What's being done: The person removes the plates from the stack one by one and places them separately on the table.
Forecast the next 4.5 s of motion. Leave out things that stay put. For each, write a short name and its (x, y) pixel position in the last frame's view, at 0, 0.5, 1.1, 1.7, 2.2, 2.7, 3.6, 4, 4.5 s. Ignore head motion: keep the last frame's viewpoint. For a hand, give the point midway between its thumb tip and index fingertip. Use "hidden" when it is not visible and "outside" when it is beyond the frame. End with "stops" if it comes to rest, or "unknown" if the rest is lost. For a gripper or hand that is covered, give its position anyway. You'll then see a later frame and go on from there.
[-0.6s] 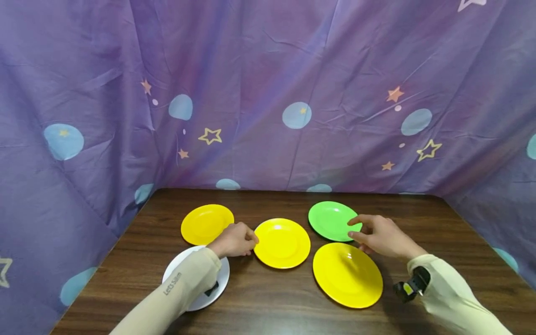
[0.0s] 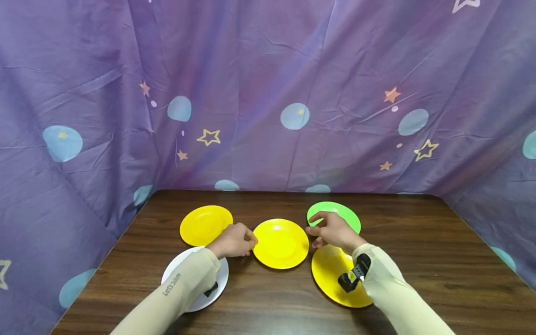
small yellow plate: (281, 244) (281, 244) (282, 244) (283, 245) (284, 245) (288, 244) (297, 238) (312, 230) (340, 223)
right hand: (314, 225) (307, 233) (307, 233) (307, 234) (309, 234) (312, 233) (323, 227) (337, 222) (365, 220)

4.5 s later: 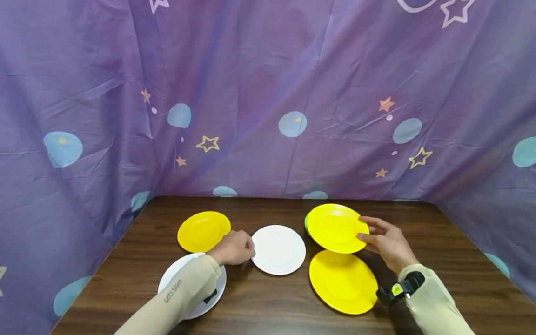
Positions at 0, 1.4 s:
small yellow plate: (338, 228) (396, 232)
right hand: (362, 226) (419, 240)

